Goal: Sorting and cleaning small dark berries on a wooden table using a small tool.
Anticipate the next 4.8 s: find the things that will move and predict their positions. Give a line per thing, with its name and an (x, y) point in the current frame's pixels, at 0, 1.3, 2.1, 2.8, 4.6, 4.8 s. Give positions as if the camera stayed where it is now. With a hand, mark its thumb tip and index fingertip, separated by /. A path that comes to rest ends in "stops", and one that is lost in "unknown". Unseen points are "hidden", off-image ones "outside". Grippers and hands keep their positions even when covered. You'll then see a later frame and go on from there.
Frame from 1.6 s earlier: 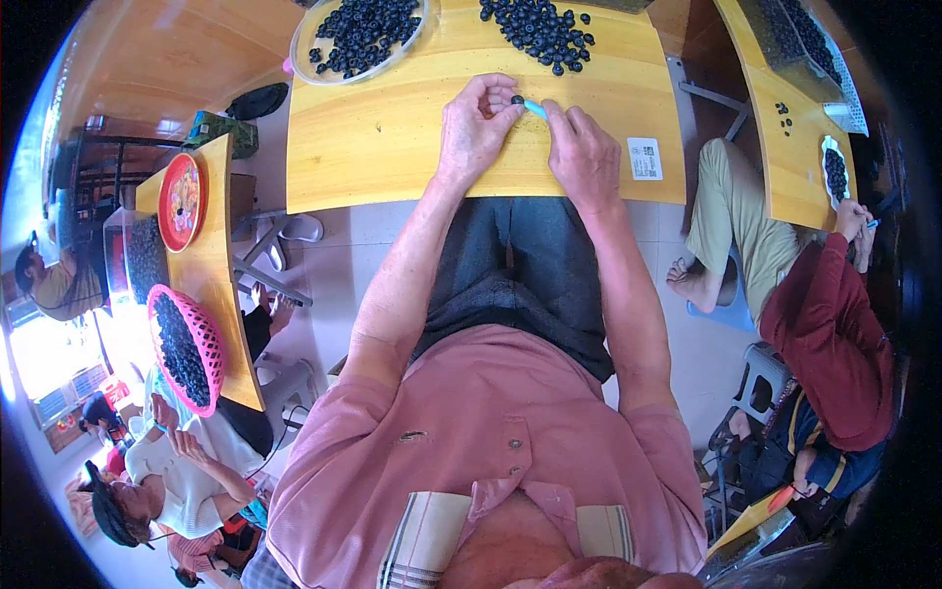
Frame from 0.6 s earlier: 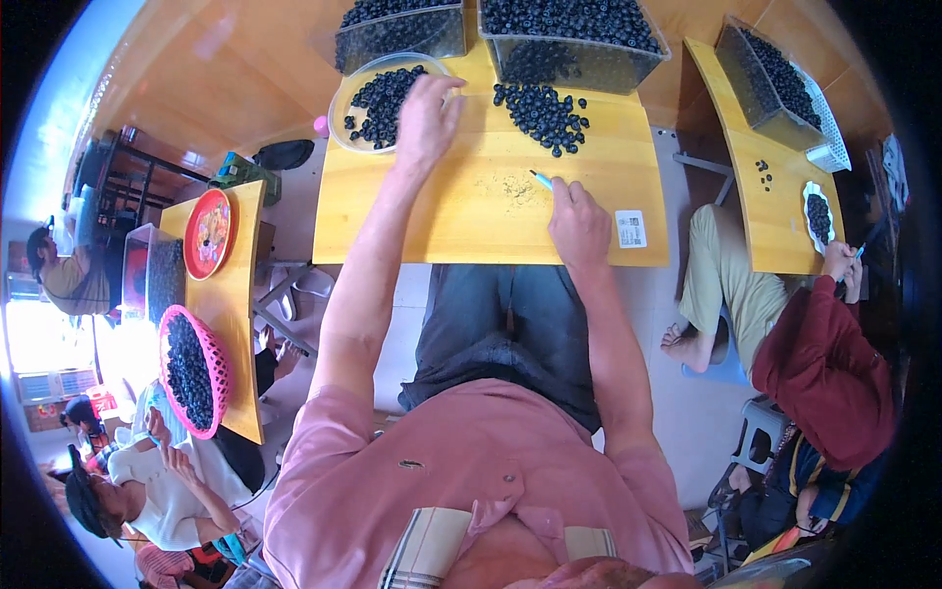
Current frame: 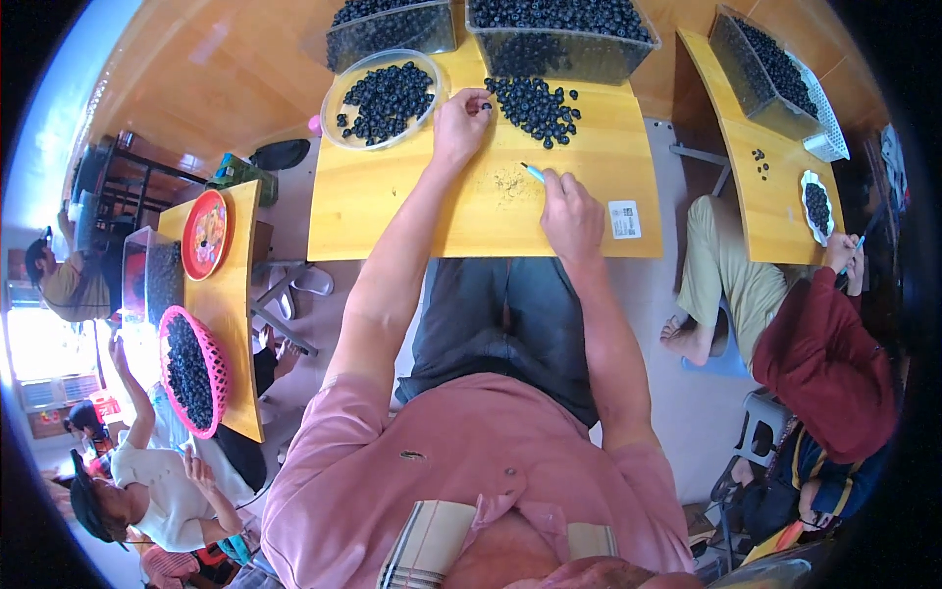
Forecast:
small dark berry: (486, 106) (512, 176) (509, 171) hidden hidden hidden
left hand: (487, 111)/(486, 100) (514, 181)/(508, 157) (510, 179)/(507, 166) (405, 96)/(405, 84) (480, 135)/(473, 126) (480, 141)/(475, 132)

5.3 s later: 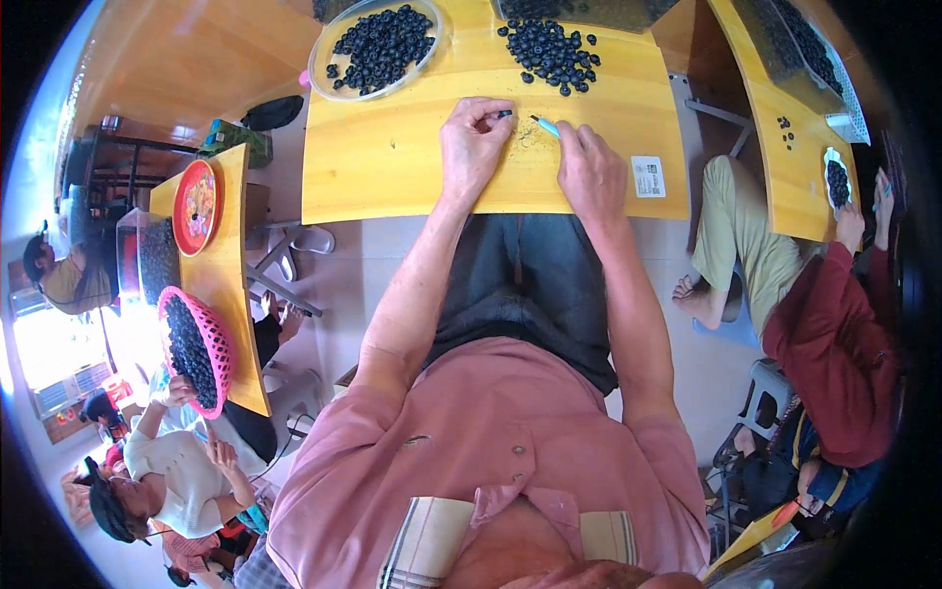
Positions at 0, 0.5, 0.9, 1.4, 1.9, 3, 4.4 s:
small dark berry: (505, 113) (522, 119) (523, 123) (517, 116) hidden hidden hidden
small dark berry: (527, 77) (527, 77) (527, 77) (527, 77) (527, 77) (515, 93) (523, 125)
left hand: (510, 119)/(504, 106) (524, 127)/(516, 104) (526, 132)/(521, 106) (522, 124)/(510, 97) (393, 49)/(386, 32) (519, 101)/(511, 91) (526, 133)/(516, 106)

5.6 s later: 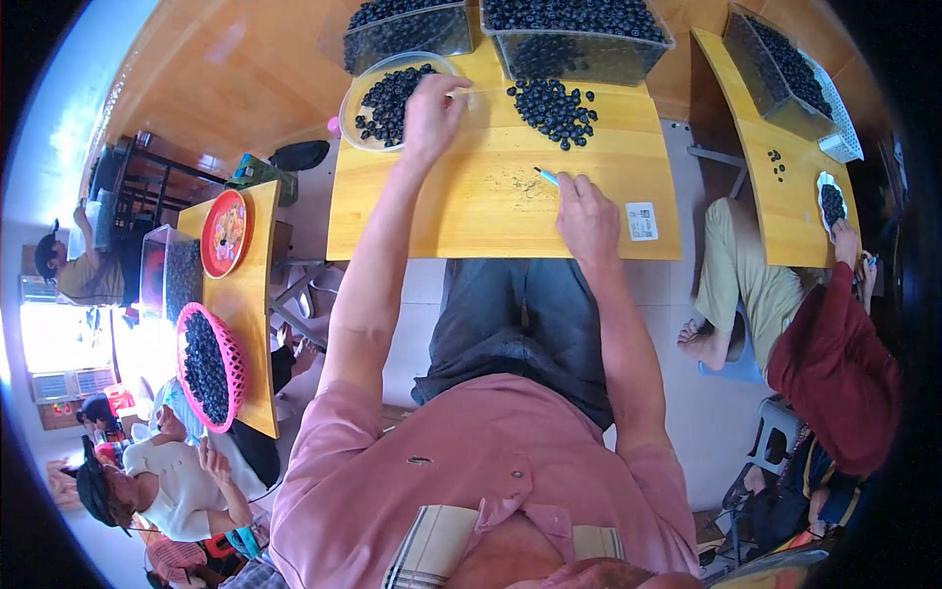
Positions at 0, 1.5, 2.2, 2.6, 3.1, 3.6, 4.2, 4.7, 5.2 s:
small dark berry: hidden (507, 140) (525, 174) (529, 177) (527, 177) (496, 155) hidden hidden hidden
small dark berry: hidden hidden (536, 144) (536, 144) (536, 144) (536, 144) (533, 136) (515, 139) (527, 176)
left hand: (462, 98)/(467, 83) (512, 148)/(514, 137) (528, 181)/(521, 163) (529, 184)/(523, 163) (530, 183)/(523, 162) (495, 161)/(492, 149) (534, 141)/(529, 132) (518, 147)/(515, 135) (529, 182)/(523, 163)

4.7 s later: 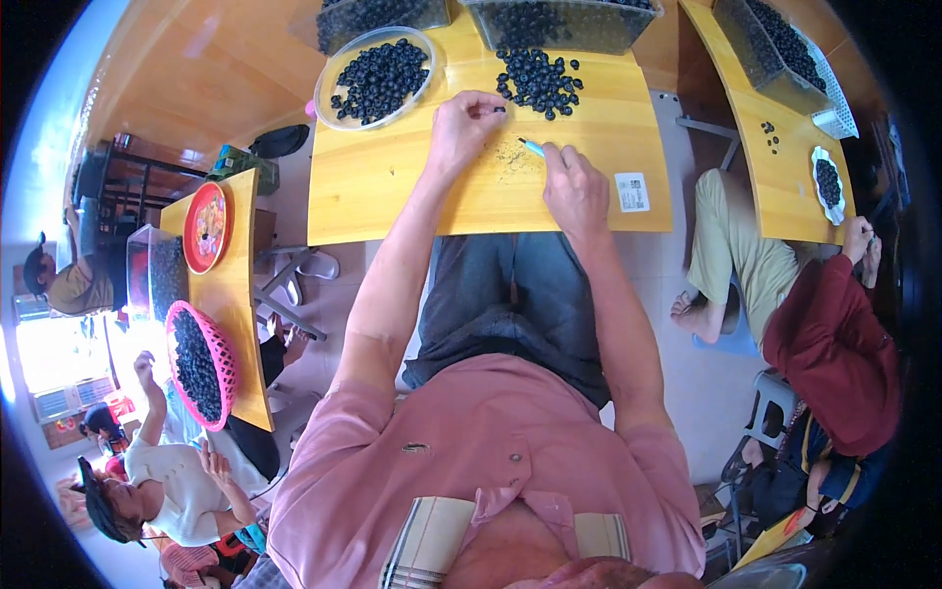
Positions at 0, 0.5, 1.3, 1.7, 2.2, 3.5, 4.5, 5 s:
small dark berry: (499, 109) (513, 147) (509, 147) (445, 106) hidden hidden hidden hidden
small dark berry: hidden hidden hidden hidden (508, 92) (515, 142) (516, 145) (459, 114)
left hand: (503, 118)/(500, 106) (516, 154)/(509, 134) (515, 152)/(504, 131) (448, 110)/(442, 99) (493, 95)/(498, 84) (519, 148)/(509, 125) (521, 154)/(510, 125) (460, 120)/(453, 109)

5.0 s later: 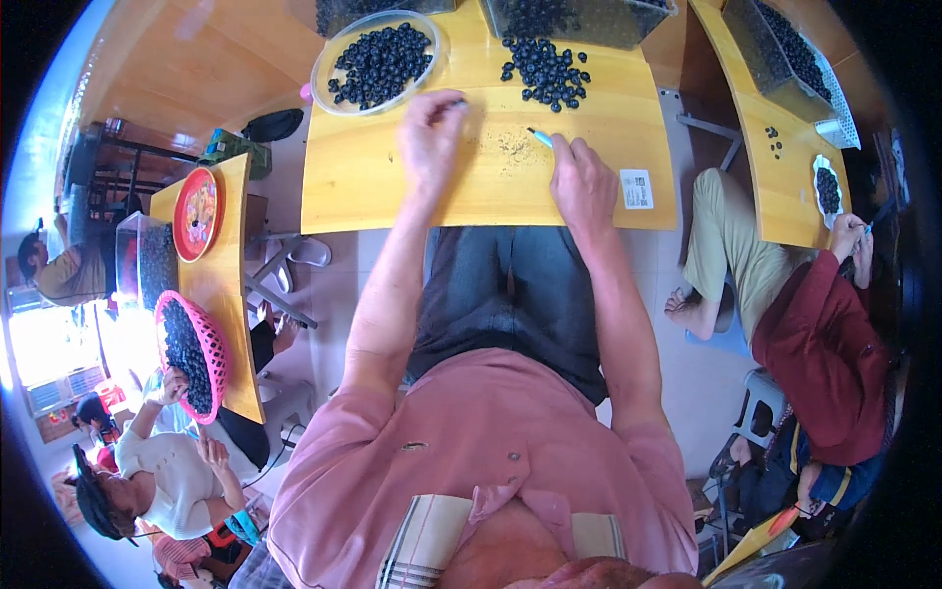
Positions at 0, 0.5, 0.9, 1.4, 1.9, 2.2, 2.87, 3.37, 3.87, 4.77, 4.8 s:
small dark berry: hidden hidden (509, 81) (508, 96) (509, 129) (514, 134) (514, 134) (513, 134) (517, 136) hidden hidden
left hand: (461, 108)/(454, 96) (484, 69)/(484, 57) (506, 84)/(506, 79) (511, 106)/(510, 92) (515, 136)/(510, 123) (521, 141)/(514, 119) (521, 141)/(510, 114) (520, 141)/(509, 119) (522, 144)/(512, 120) (471, 62)/(474, 44) (481, 64)/(484, 46)

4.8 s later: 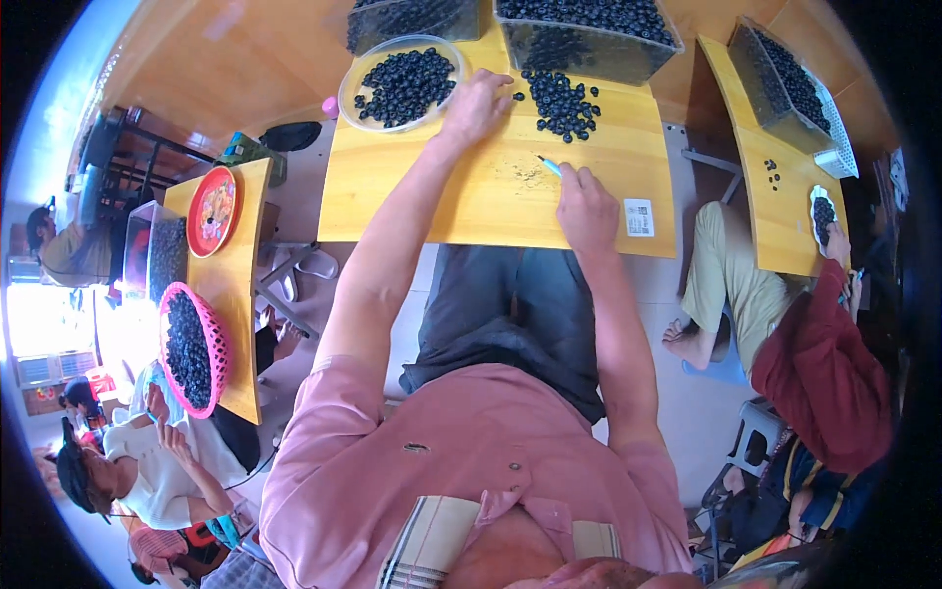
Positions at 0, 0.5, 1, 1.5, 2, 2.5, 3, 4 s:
small dark berry: (518, 96) (514, 101) (508, 122) (526, 160) (531, 165) (529, 166) (524, 162) (521, 163)
left hand: (502, 94)/(505, 77) (517, 106)/(517, 100) (515, 128)/(510, 119) (532, 169)/(525, 151) (533, 176)/(530, 152) (532, 173)/(527, 149) (529, 170)/(521, 149) (530, 170)/(519, 159)

